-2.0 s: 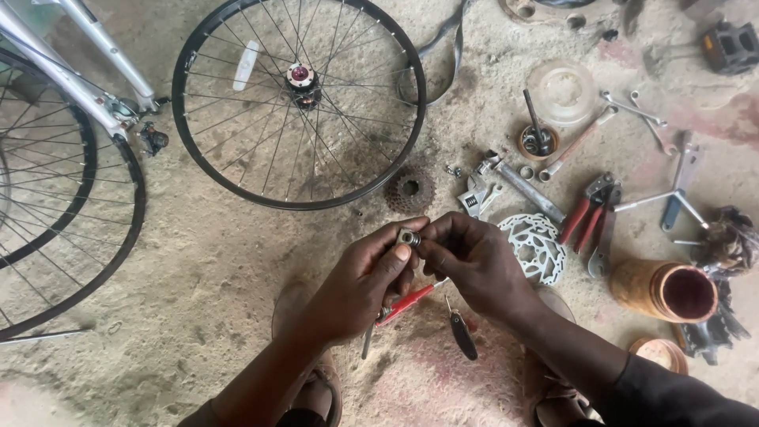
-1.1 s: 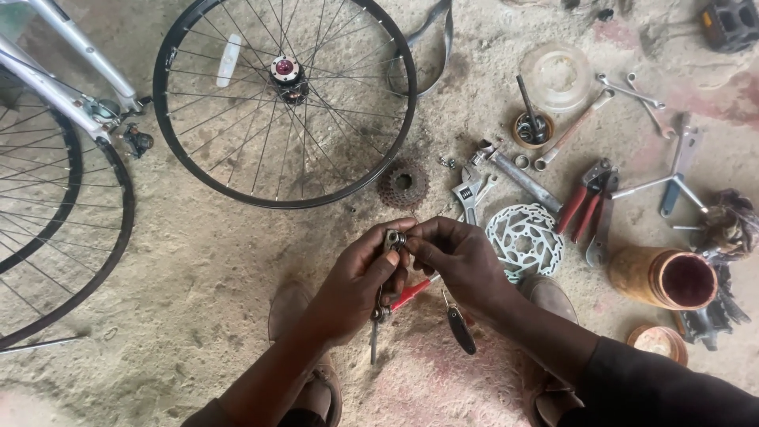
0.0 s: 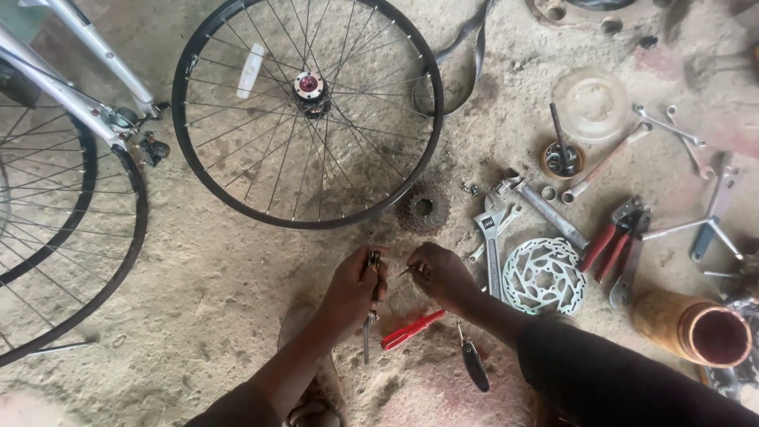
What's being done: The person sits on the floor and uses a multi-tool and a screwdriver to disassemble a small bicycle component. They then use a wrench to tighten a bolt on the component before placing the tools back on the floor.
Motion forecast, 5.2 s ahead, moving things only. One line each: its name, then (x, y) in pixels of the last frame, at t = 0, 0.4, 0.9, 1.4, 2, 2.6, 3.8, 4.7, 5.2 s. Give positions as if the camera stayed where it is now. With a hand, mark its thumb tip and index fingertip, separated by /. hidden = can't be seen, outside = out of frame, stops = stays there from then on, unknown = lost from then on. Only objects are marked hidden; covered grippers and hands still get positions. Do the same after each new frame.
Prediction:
folding metal multi-tool: (374, 285) (375, 275) (392, 263) (389, 271) (379, 272) (378, 267) (366, 244) hidden hidden
bunch of small metal hex key bits: hidden hidden hidden hidden (390, 281) (397, 274) (412, 272) (393, 238) (396, 240)
left hand: (369, 272)/(387, 255) (373, 268)/(387, 247) (382, 286)/(386, 244) (388, 278)/(388, 252) (383, 268)/(395, 265) (383, 272)/(377, 266) (388, 264)/(393, 272) (394, 250)/(406, 250) (392, 250)/(399, 256)
right hand: (415, 271)/(413, 265) (403, 270)/(399, 258) (391, 273)/(389, 258) (401, 275)/(395, 261) (404, 269)/(402, 263) (411, 264)/(409, 262) (422, 270)/(417, 264) (401, 245)/(401, 236) (406, 246)/(401, 229)

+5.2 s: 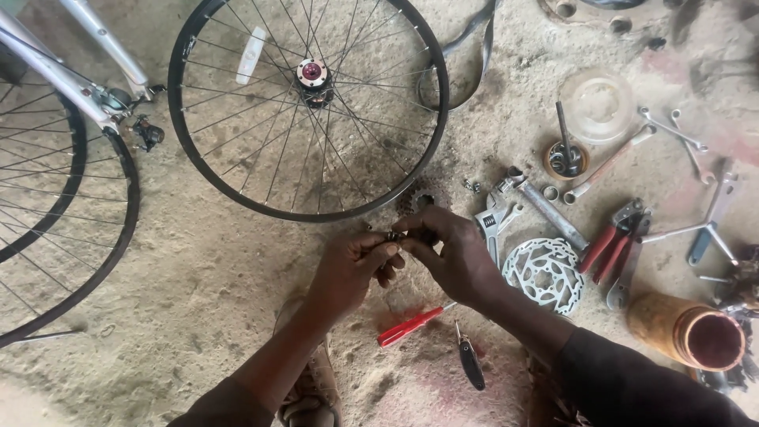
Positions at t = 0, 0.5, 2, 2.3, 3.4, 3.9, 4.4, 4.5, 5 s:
bunch of small metal hex key bits: (395, 236) (399, 232) (401, 235) (404, 237) (402, 228) (402, 228) (400, 258) (403, 263) (403, 294)
left hand: (391, 247)/(397, 253) (391, 241)/(399, 245) (392, 240)/(399, 233) (395, 245)/(399, 245) (383, 234)/(398, 216) (389, 231)/(396, 224) (395, 267)/(400, 257) (395, 275)/(403, 266) (396, 299)/(400, 302)
right hand: (406, 243)/(400, 226) (409, 239)/(406, 226) (409, 243)/(408, 231) (409, 244)/(405, 226) (411, 237)/(410, 226) (409, 239)/(408, 218) (412, 267)/(411, 258) (413, 268)/(412, 259) (411, 292)/(409, 286)

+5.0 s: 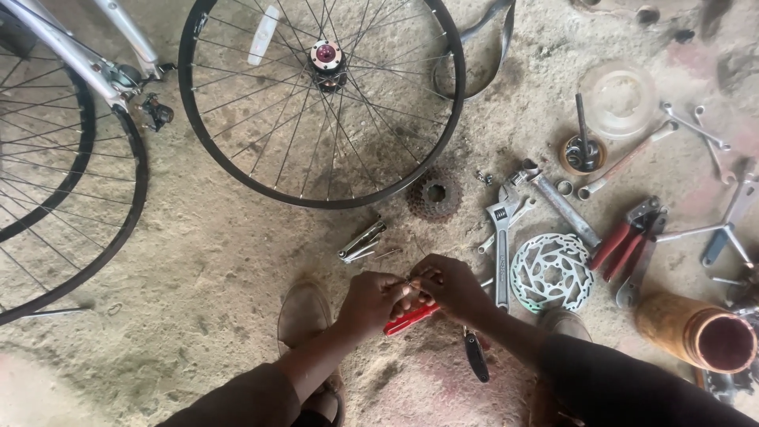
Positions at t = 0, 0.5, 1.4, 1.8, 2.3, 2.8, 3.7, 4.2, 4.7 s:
bunch of small metal hex key bits: (412, 283) (401, 289) (423, 260) (428, 241) (423, 244) (424, 264) (407, 278) (406, 273) (408, 268)
left hand: (405, 288)/(408, 291) (398, 274)/(390, 288) (405, 248)/(408, 242) (418, 241)/(424, 239) (424, 243)/(424, 237) (418, 275)/(418, 271) (403, 282)/(402, 282) (397, 275)/(395, 271) (402, 263)/(404, 260)
right hand: (420, 281)/(418, 275) (419, 285)/(416, 279) (439, 265)/(441, 257) (437, 253)/(437, 244) (432, 246)/(434, 241) (431, 267)/(434, 262) (418, 281)/(416, 267) (419, 271)/(416, 259) (416, 264)/(413, 256)

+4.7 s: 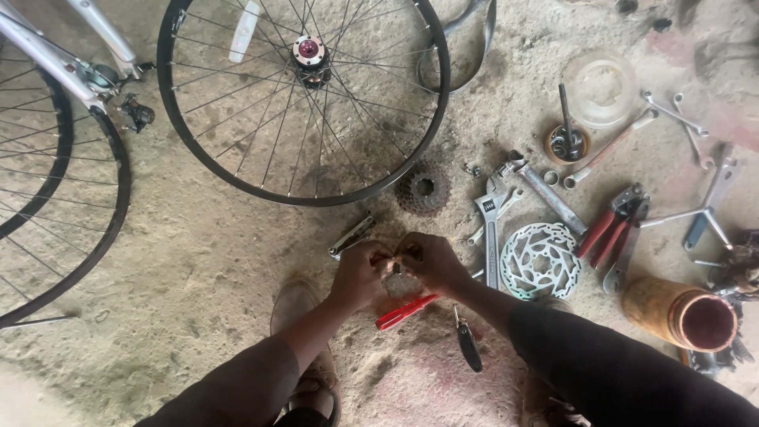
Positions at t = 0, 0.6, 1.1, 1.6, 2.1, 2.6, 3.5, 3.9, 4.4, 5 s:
folding metal multi-tool: (351, 236) (351, 236) (361, 227) (369, 222) (379, 217) (425, 211) hidden hidden (381, 272) hidden
bunch of small metal hex key bits: (395, 263) (398, 262) (395, 254) (404, 250) stops
left hand: (389, 259)/(391, 256) (395, 256)/(393, 256) (373, 252)/(367, 238) (360, 239)/(350, 225) (344, 220)/(337, 219) (360, 219)/(368, 231) (378, 228)/(390, 234) (385, 249)/(392, 256) (361, 247)/(377, 243) (353, 242)/(365, 240)
right hand: (403, 260)/(400, 252) (403, 257)/(404, 253) (407, 256)/(410, 250) (458, 240)/(455, 233) (502, 226)/(505, 223) (494, 237)/(507, 233) (469, 248)/(471, 232) (470, 240)/(475, 227) (495, 234)/(513, 211) (478, 232)/(479, 243)

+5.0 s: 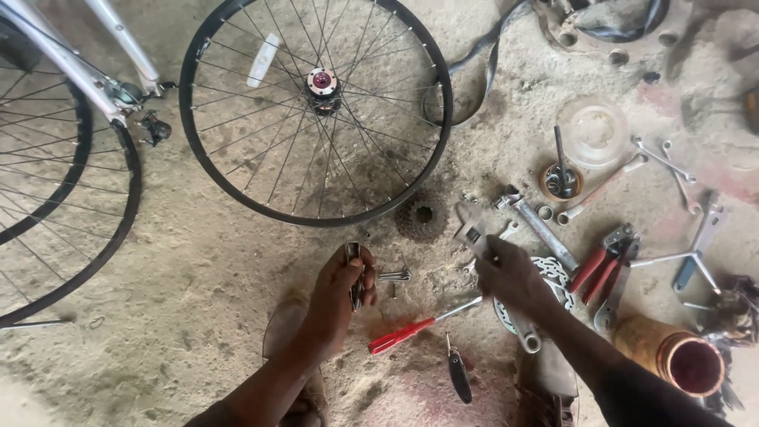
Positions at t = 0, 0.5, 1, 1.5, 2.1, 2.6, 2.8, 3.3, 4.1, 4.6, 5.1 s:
folding metal multi-tool: (353, 275) (354, 266) (359, 264) (360, 267) (362, 269) (365, 285) (367, 289) (371, 287) (374, 282) (374, 285) (365, 291)
adjustable wrench: (496, 273) (432, 337) (432, 340) (439, 336) (440, 340) (425, 352) (429, 351) (456, 347) (434, 356) (438, 350) (446, 343)
left hand: (359, 266)/(370, 265) (380, 275)/(370, 281) (392, 279)/(380, 272) (391, 279)/(383, 273) (390, 283)/(381, 282) (404, 295)/(383, 301) (395, 307)/(380, 310) (406, 319)/(400, 302) (406, 306)/(406, 294) (402, 309)/(400, 293) (399, 317)/(397, 317)
right hand: (478, 263)/(479, 273) (399, 332)/(396, 335) (397, 341)/(382, 338) (401, 340)/(391, 340) (402, 340)/(389, 341) (385, 340)/(383, 348) (392, 337)/(384, 355) (404, 330)/(399, 349) (402, 334)/(396, 343) (405, 327)/(393, 344) (408, 331)/(404, 351)

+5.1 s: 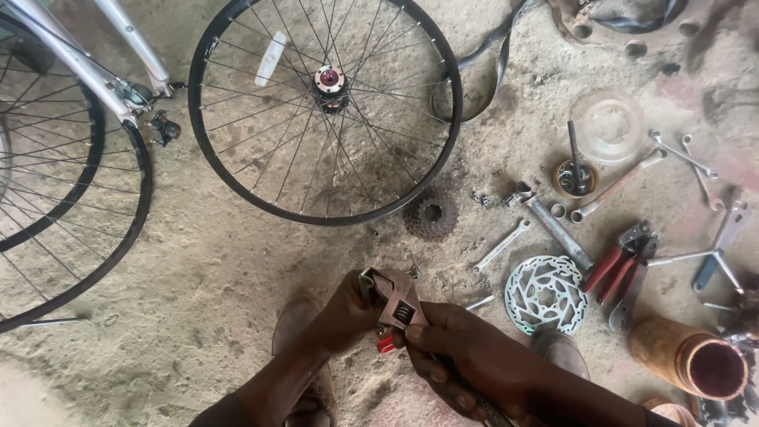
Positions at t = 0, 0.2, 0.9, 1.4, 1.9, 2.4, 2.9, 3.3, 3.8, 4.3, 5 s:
folding metal multi-tool: (369, 286) (373, 287) (388, 276) (375, 270) (379, 274) (384, 259) (387, 256) (345, 238) (350, 257) (358, 274) (365, 295)
adjustable wrench: (432, 349) (436, 350) (407, 338) (395, 343) (404, 345) (395, 330) (377, 329) (400, 334) (512, 291) (520, 297) (532, 296)
left hand: (404, 312)/(402, 313) (412, 319)/(406, 313) (408, 286)/(394, 295) (408, 288)/(399, 283) (413, 281)/(393, 294) (409, 268)/(396, 275) (406, 269)/(400, 269) (377, 247)/(365, 259) (384, 258)/(357, 275) (371, 261)/(366, 286) (373, 277)/(381, 291)
right hand: (411, 327)/(407, 347) (414, 326)/(411, 343) (395, 323)/(387, 330) (387, 336)/(378, 342) (393, 329)/(379, 338) (383, 313)/(373, 328) (368, 315)/(359, 320) (393, 316)/(385, 334) (506, 255)/(508, 264) (517, 268)/(507, 280) (524, 264)/(533, 287)

